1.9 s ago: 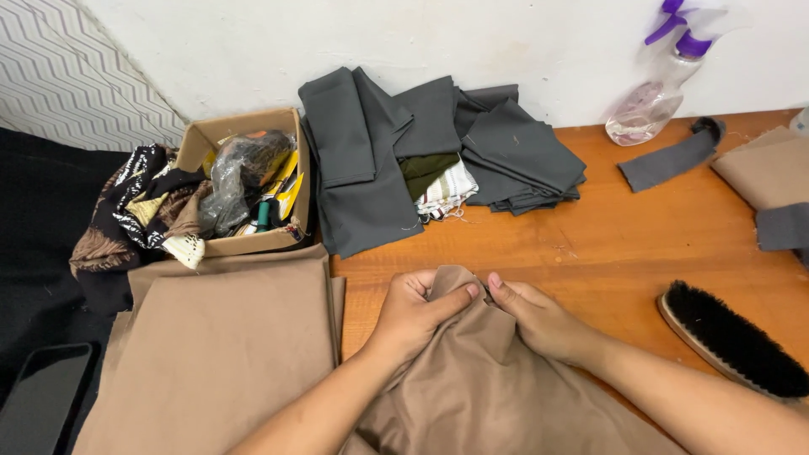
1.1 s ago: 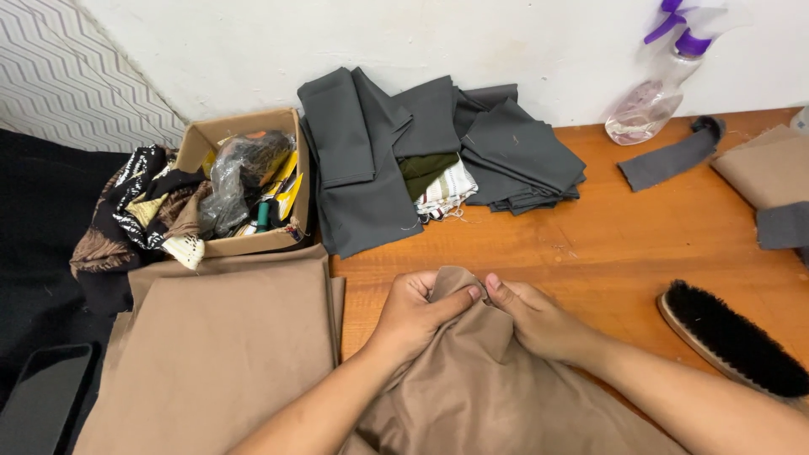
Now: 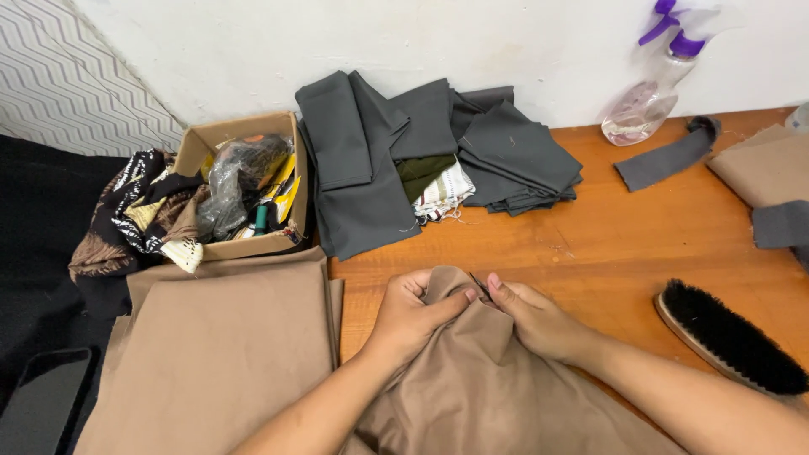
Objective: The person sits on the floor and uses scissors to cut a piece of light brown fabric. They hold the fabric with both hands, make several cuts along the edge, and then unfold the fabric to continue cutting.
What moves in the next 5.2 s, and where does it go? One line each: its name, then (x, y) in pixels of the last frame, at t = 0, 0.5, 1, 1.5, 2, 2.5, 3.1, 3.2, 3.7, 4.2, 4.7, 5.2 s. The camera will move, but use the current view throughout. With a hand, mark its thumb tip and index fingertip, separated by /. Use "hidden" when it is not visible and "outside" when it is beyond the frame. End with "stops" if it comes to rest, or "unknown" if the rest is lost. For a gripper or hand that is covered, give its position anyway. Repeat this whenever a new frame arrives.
light brown fabric piece: (487, 385) (488, 385) (487, 385) (472, 378) (473, 371) (477, 376) (486, 396) (485, 395) (488, 400) (478, 400) (475, 394) (476, 387)
small black thread snips: (483, 289) (484, 294) (483, 294) (504, 290) (523, 275) (519, 276) (514, 287) (515, 280) (532, 267) (520, 283) (516, 284) (499, 302)
left hand: (487, 292)/(476, 290) (484, 294)/(472, 297) (486, 291)/(473, 295) (450, 267)/(441, 272) (406, 242)/(423, 253) (455, 291)/(424, 274) (485, 330)/(457, 298) (484, 327)/(457, 301) (478, 331)/(461, 294) (479, 310)/(478, 300) (454, 281)/(456, 299) (457, 291)/(436, 261)
right hand: (491, 274)/(481, 322) (485, 273)/(470, 324) (486, 276)/(472, 325) (511, 261)/(483, 294) (487, 295)/(494, 292) (487, 298)/(492, 287) (475, 333)/(512, 293) (474, 328)/(519, 289) (477, 289)/(521, 287) (473, 314)/(517, 298) (480, 319)/(518, 298) (504, 279)/(473, 296)

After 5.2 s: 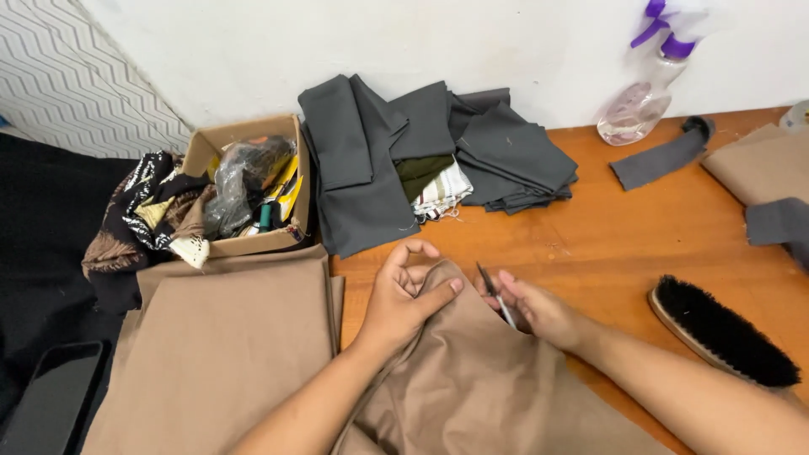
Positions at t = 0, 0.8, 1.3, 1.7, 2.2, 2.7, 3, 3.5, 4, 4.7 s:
small black thread snips: (497, 297) (478, 292) (476, 290) stops
left hand: (455, 286)/(435, 258) (461, 288)/(440, 263) (463, 287)/(442, 262) (464, 288)/(445, 264) (463, 287)/(444, 263) (465, 289)/(444, 265) (465, 288)/(446, 264) (465, 289)/(446, 264) (470, 295)/(450, 265) (470, 297)/(451, 267)
right hand: (502, 275)/(471, 292) (476, 284)/(456, 326) (480, 280)/(471, 329) (479, 276)/(477, 323) (481, 273)/(471, 319) (480, 274)/(462, 325) (479, 272)/(463, 324) (479, 276)/(469, 323) (479, 275)/(458, 319) (475, 275)/(456, 320)

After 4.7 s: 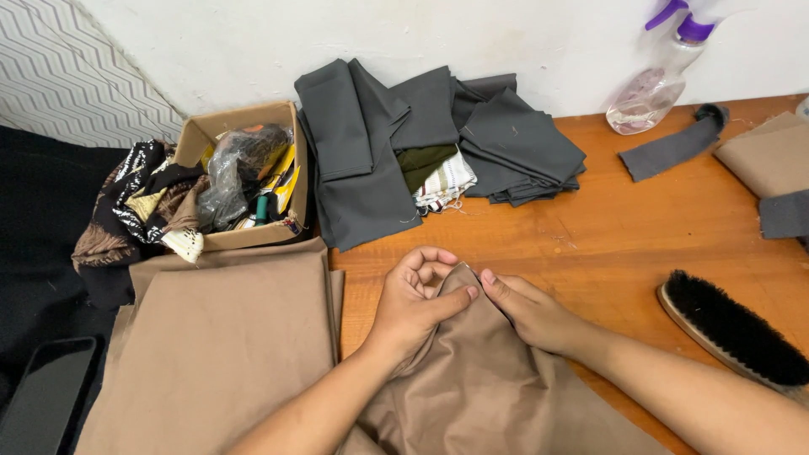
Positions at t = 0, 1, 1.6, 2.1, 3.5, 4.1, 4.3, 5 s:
small black thread snips: (479, 279) (478, 279) (479, 280) (490, 296) (490, 303) (493, 305) (492, 303) (505, 280)
left hand: (474, 292)/(453, 260) (475, 293)/(456, 262) (474, 293)/(455, 262) (469, 275)/(460, 266) (475, 293)/(475, 305) (474, 295)/(476, 305) (479, 293)/(474, 307) (466, 274)/(467, 265)
right hand: (479, 270)/(459, 316) (481, 267)/(461, 318) (485, 274)/(464, 317) (483, 262)/(473, 316) (481, 278)/(502, 311) (483, 281)/(501, 313) (484, 278)/(502, 311) (481, 297)/(483, 296)

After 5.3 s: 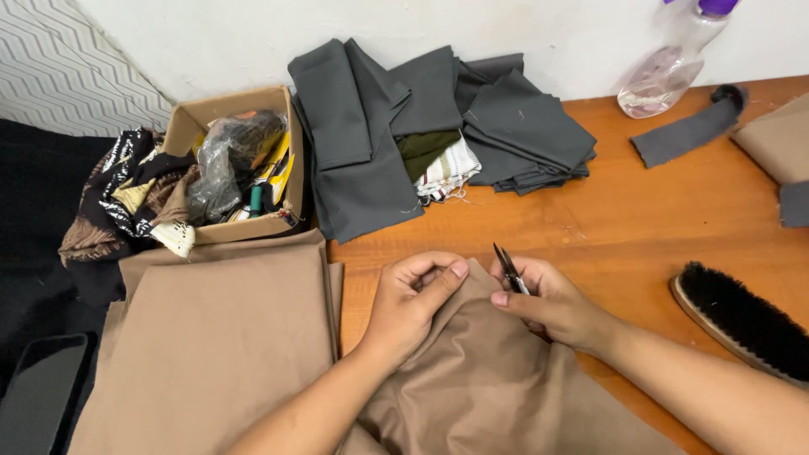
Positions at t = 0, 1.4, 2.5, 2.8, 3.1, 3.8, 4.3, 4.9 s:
small black thread snips: (513, 276) (497, 287) (494, 283) (492, 283) (488, 285) (485, 289) stops
left hand: (467, 262)/(471, 259) (491, 286)/(489, 269) (486, 283)/(482, 268) (485, 285)/(481, 267) (482, 288)/(480, 271) (470, 295)/(472, 278) (468, 301)/(470, 283) (467, 299)/(469, 284)
right hand: (492, 298)/(491, 293) (497, 268)/(509, 313) (498, 263)/(512, 310) (493, 264)/(509, 306) (489, 268)/(511, 307) (486, 273)/(512, 309) (485, 277)/(515, 310) (485, 280)/(514, 311)

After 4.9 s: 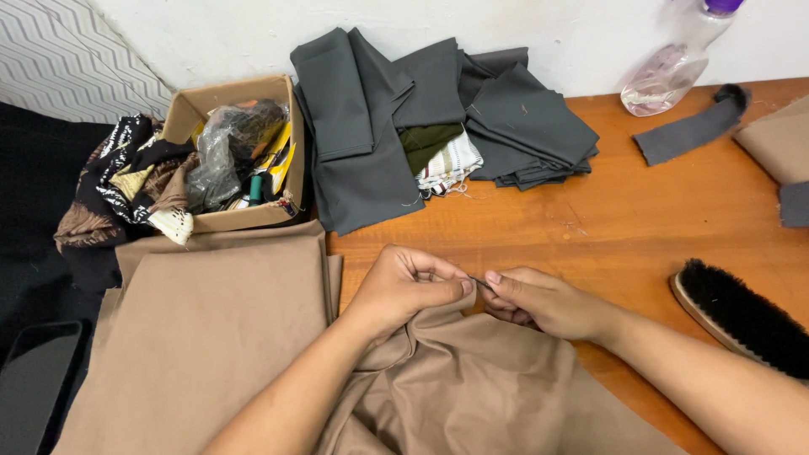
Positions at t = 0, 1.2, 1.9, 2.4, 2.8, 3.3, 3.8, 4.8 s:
light brown fabric piece: (478, 382) (477, 383) (467, 368) (466, 369) (466, 367) (468, 377) stops
small black thread snips: (484, 284) (482, 286) (518, 273) (520, 271) (519, 272) (531, 255) (538, 259) (527, 260)
left hand: (468, 290)/(470, 276) (469, 294)/(471, 280) (402, 222)/(418, 229) (444, 279)/(428, 244) (449, 285)/(434, 237) (467, 307)/(460, 253) (482, 326)/(470, 274) (464, 295)/(470, 277)
right hand: (486, 272)/(514, 303) (485, 273)/(515, 309) (489, 306)/(486, 289) (493, 303)/(493, 289) (493, 305)/(492, 291) (492, 288)/(490, 263) (494, 276)/(494, 269) (484, 286)/(486, 260)

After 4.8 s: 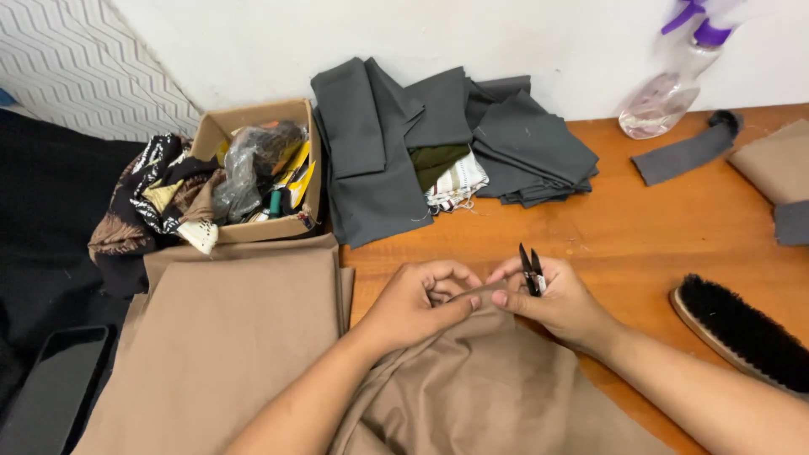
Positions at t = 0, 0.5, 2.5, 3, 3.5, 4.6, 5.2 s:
light brown fabric piece: (480, 385) (483, 382) (336, 453) (416, 272) (406, 328) (426, 415) (335, 453)
small black thread snips: (533, 273) (530, 274) outside outside outside outside outside
left hand: (473, 304)/(479, 288) (479, 304)/(480, 297) (23, 184)/(25, 195) (457, 119)/(435, 70) (519, 240)/(529, 171) outside outside
right hand: (493, 297)/(494, 272) (491, 293)/(494, 290) outside unknown

